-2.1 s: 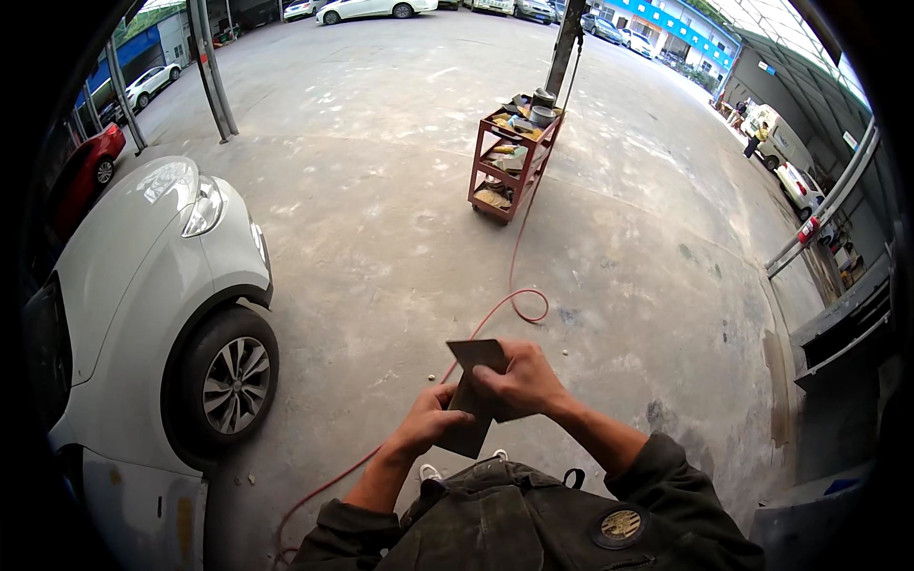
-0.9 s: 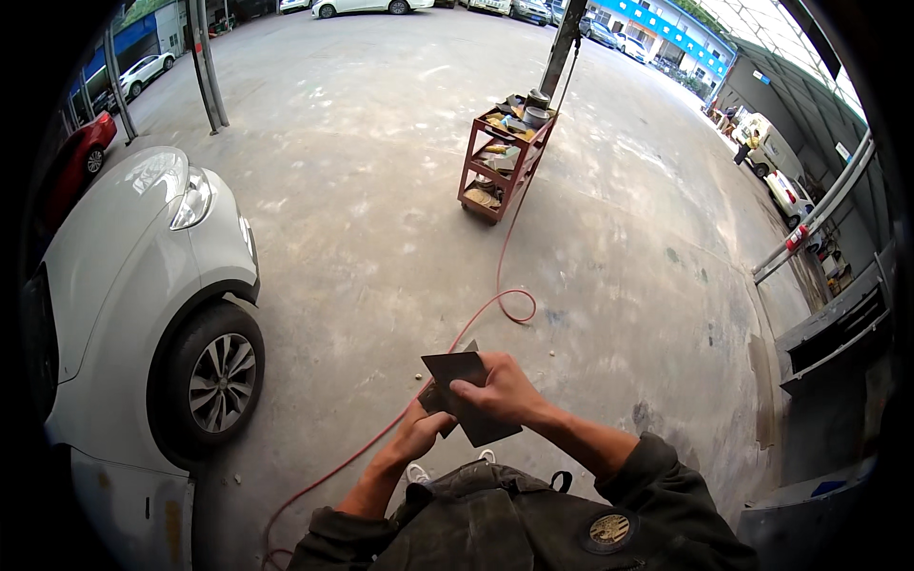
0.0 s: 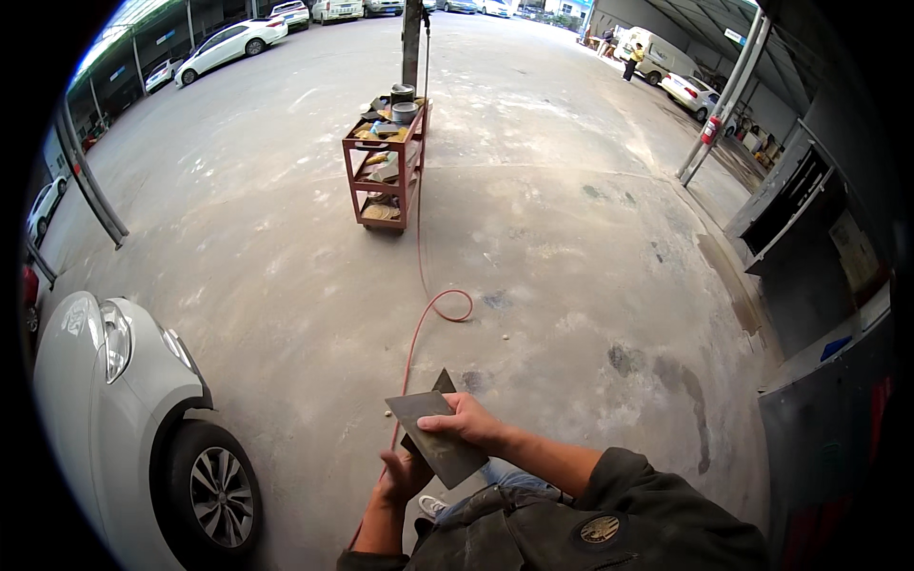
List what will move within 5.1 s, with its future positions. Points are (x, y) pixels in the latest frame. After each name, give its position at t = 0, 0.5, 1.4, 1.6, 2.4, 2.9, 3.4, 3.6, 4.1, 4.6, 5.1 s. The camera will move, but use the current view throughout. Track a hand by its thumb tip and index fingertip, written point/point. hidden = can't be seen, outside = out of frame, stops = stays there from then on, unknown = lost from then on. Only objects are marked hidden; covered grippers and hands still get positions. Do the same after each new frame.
yellow-stained metal putty scraper: (436, 435) (556, 287) (566, 177) (536, 173) (519, 129) (471, 113) (415, 98) (413, 96) (395, 110) (393, 116) (384, 100)
plain metal putty scraper: (433, 407) (512, 270) (532, 182) (521, 158) (482, 119) (463, 114) (428, 99) (414, 93) (393, 111) (392, 117) (383, 101)
white hardener tube: hidden hidden hidden (403, 88) (403, 88) (403, 88) (403, 88) (403, 88) (400, 95) (405, 108) (406, 108)
left hand: (377, 452)/(438, 421) (524, 282)/(496, 260) (527, 172)/(526, 179) (517, 150)/(518, 155) (474, 114)/(483, 117) (464, 112)/(468, 110) (415, 102)/(417, 103) (408, 98)/(409, 98) (399, 109)/(394, 113) (397, 115)/(392, 119) (387, 100)/(383, 103)
right hand: (422, 421)/(417, 419) (556, 273)/(548, 273) (575, 173)/(571, 181) (539, 163)/(538, 175) (519, 121)/(514, 125) (467, 106)/(464, 112) (432, 92)/(430, 97) (419, 96)/(416, 97) (401, 99)/(402, 97) (404, 109)/(400, 109) (404, 105)/(407, 106)

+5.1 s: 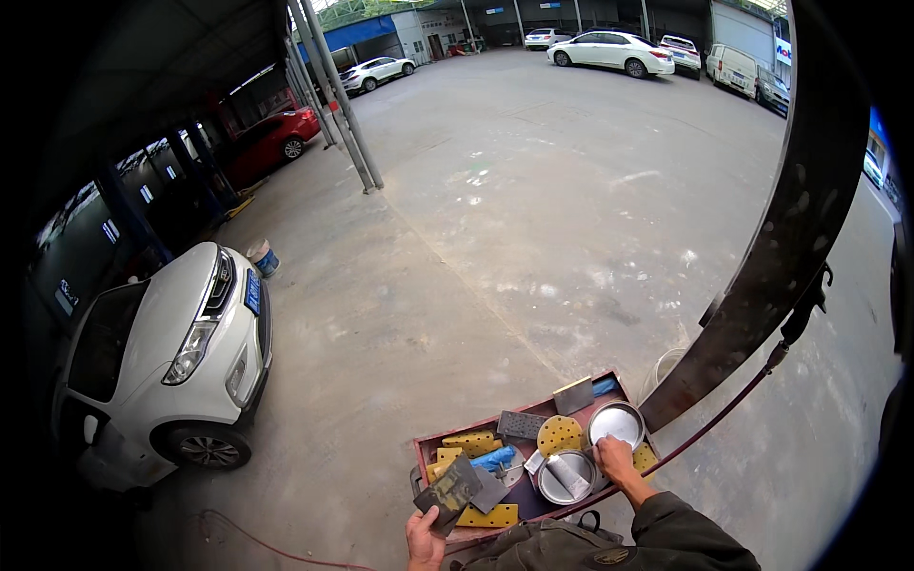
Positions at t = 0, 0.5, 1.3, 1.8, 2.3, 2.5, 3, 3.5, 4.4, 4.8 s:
yellow-stained metal putty scraper: (453, 490) (436, 493) (444, 509) (513, 538) (531, 522) (536, 514) (507, 513) (490, 522) (496, 496) (474, 509)
plain metal putty scraper: (430, 500) (412, 504) (416, 516) (520, 500) (532, 494) (534, 488) (618, 424) (599, 421) (635, 428) (605, 421)
round metal can lid: (615, 428) (605, 415) (527, 483) stops
left hand: (434, 507)/(438, 495) (419, 510)/(424, 500) (423, 524)/(428, 512) (497, 535)/(506, 519) (512, 514)/(519, 497) (516, 504)/(522, 488) (485, 506)/(491, 492) (465, 517)/(469, 502) (470, 499)/(474, 482) (449, 515)/(450, 498)
right hand: (594, 448)/(601, 450) (610, 416)/(613, 419) (548, 482)/(550, 478) (525, 493)/(516, 484) (566, 494)/(539, 499) (560, 492)/(542, 496) (619, 429)/(611, 420) (603, 427)/(597, 424) (642, 428)/(641, 424) (608, 424)/(606, 423)

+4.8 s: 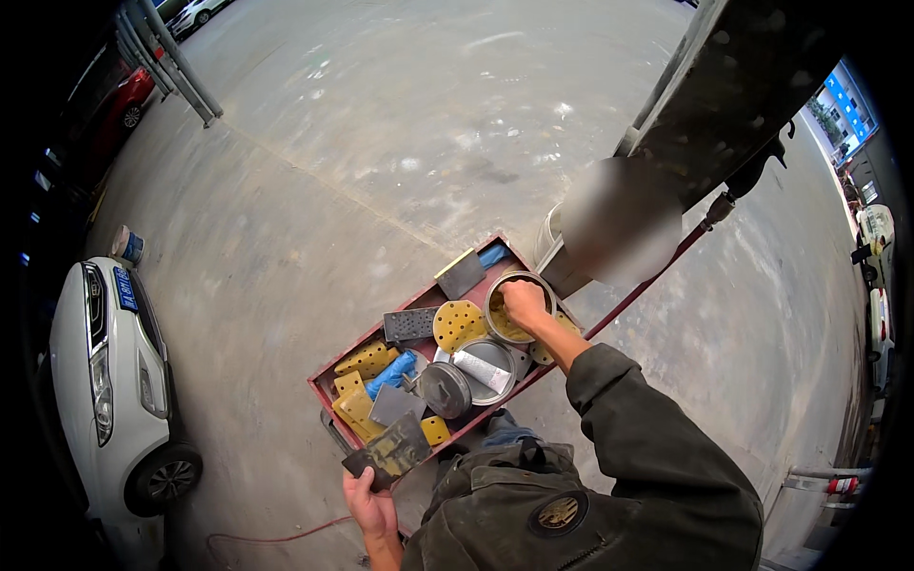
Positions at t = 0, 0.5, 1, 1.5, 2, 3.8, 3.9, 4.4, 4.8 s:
yellow-stained metal putty scraper: (391, 451) (391, 447) (418, 411) (376, 433) (340, 436) (356, 492) (362, 497) (347, 504) (343, 489)
plain metal putty scraper: (506, 297) (527, 281) (512, 341) (423, 392) (422, 392) (312, 485) (317, 491) (301, 494) (299, 481)
round metal can lid: (444, 390) (444, 390) (444, 390) (444, 390) (444, 390) (446, 389) (446, 387) (408, 377) (520, 300)
left hand: (369, 470)/(362, 448) (362, 463)/(361, 443) (380, 412)/(386, 397) (336, 423)/(334, 411) (300, 442)/(297, 430) (335, 503)/(332, 487) (339, 508)/(336, 491) (323, 511)/(323, 495) (319, 498)/(319, 481)
right hand: (510, 299)/(508, 298) (533, 289)/(523, 282) (531, 344)/(517, 330) (469, 406)/(454, 403) (436, 406)/(407, 401) (476, 397)/(479, 393) (466, 391)/(468, 393) (444, 382)/(444, 388) (528, 335)/(534, 335)

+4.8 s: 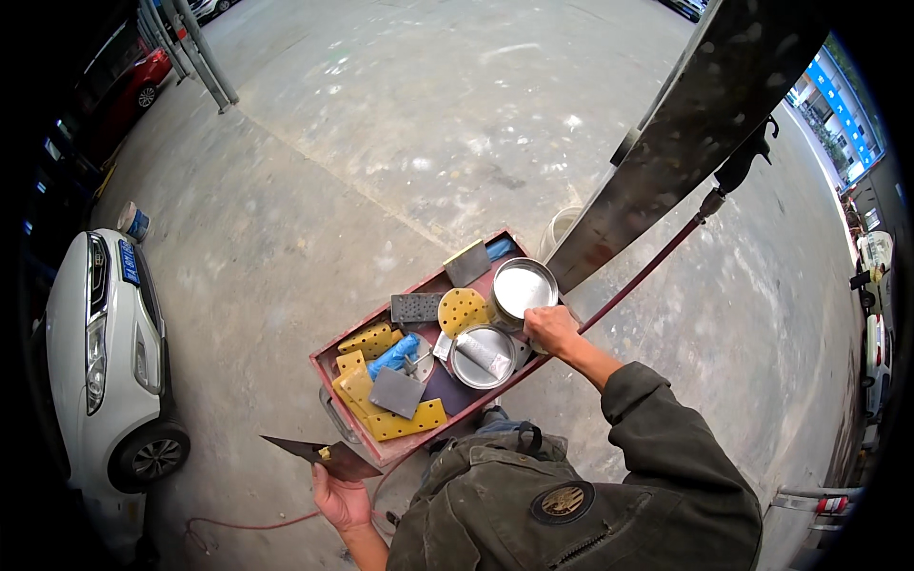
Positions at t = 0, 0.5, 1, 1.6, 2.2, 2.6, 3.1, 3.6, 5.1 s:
yellow-stained metal putty scraper: (340, 460) (338, 465) (354, 453) (340, 448) (346, 378) (357, 378) (357, 391) stops
plain metal putty scraper: (296, 448) (294, 451) (308, 437) (301, 443) (294, 386) (311, 390) (311, 402) (311, 410) (313, 411)
white hardener tube: (483, 355) (483, 355) (483, 355) (471, 350) (415, 393) (407, 402) (396, 407) stops
left hand: (314, 467)/(316, 450) (311, 470)/(314, 454) (327, 456)/(329, 439) (319, 458)/(322, 444) (319, 397)/(324, 388) (334, 399)/(336, 389) (336, 410)/(337, 399) (337, 417)/(336, 407) (341, 417)/(340, 406)
right hand: (529, 323)/(535, 324) (528, 333)/(532, 335) (525, 320)/(528, 318) (467, 356)/(474, 339) (407, 375)/(402, 375) (403, 380)/(399, 380) (401, 381)/(404, 389) stops

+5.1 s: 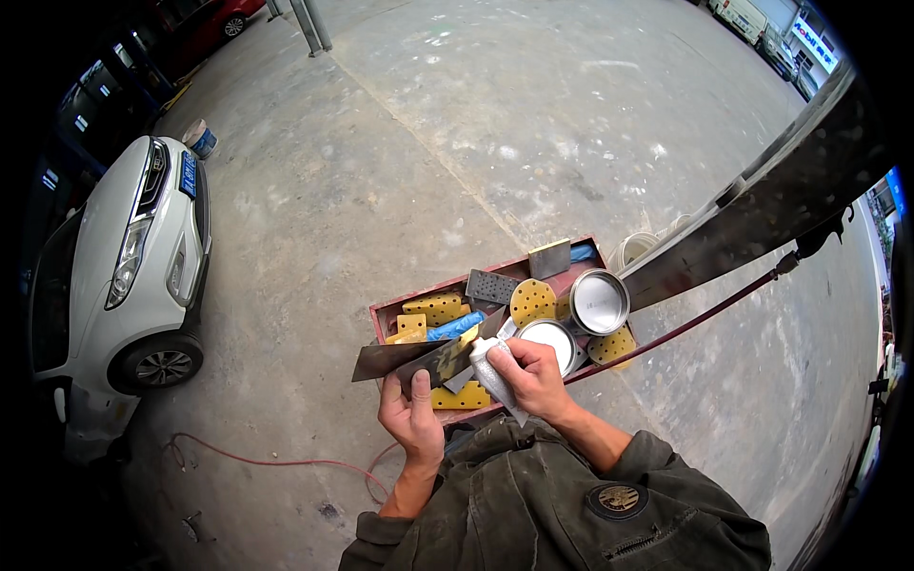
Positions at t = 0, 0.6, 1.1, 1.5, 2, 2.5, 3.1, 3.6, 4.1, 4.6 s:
yellow-stained metal putty scraper: (448, 355) (451, 355) (457, 358) (436, 348) (393, 389) (395, 295) (462, 243) (495, 382) (287, 518) (210, 522)
plain metal putty scraper: (390, 361) (392, 361) (408, 365) (373, 337) (347, 395) (340, 306) (380, 238) (452, 340) (273, 461) (222, 457)
white hardener tube: (497, 378) (499, 378) (507, 380) (570, 342) (615, 253) hidden hidden hidden hidden hidden
left hand: (420, 373)/(419, 362) (421, 375)/(423, 362) (428, 375)/(427, 362) (407, 359)/(410, 350) (377, 400)/(385, 397) (374, 314)/(380, 305) (424, 257)/(431, 241) (465, 370)/(477, 355) (267, 508)/(271, 500) (213, 536)/(209, 526)
right hand: (490, 353)/(488, 366) (493, 351)/(489, 366) (495, 350)/(489, 367) (566, 309)/(559, 325) (610, 259)/(612, 261) (468, 313)/(472, 307) (434, 326)/(437, 321) (428, 362)/(420, 362) (276, 463)/(283, 461) (211, 446)/(220, 457)

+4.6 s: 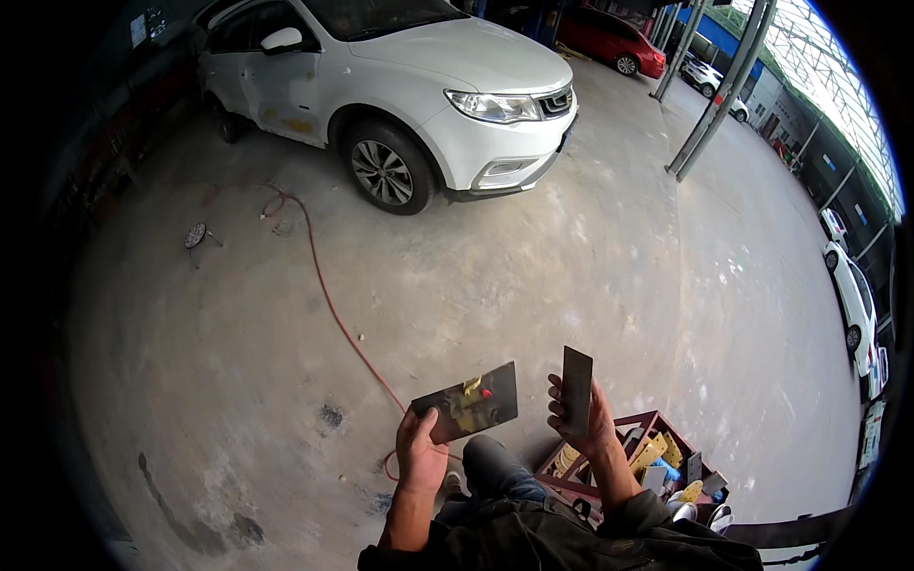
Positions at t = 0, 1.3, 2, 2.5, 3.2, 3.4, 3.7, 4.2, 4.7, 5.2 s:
yellow-stained metal putty scraper: (466, 404) (569, 171) (633, 141) (661, 130) (677, 125) (678, 117) (678, 112) (671, 99) (656, 93) (637, 80)
plain metal putty scraper: (576, 391) (578, 188) (654, 135) (691, 143) (690, 133) (692, 124) (692, 110) (682, 103) (665, 96) (646, 78)
left hand: (432, 411)/(440, 397) (561, 170)/(560, 171) (631, 130)/(631, 135) (657, 121)/(656, 126) (673, 119)/(673, 123) (675, 111)/(675, 115) (673, 104)/(672, 107) (667, 94)/(667, 97) (652, 89)/(653, 92) (631, 75)/(632, 78)
right hand: (592, 379)/(554, 380) (585, 179)/(582, 187) (654, 139)/(655, 131) (682, 144)/(682, 135) (685, 135)/(684, 127) (687, 127)/(686, 118) (691, 110)/(689, 107) (680, 107)/(678, 100) (666, 99)/(663, 94) (646, 80)/(643, 78)

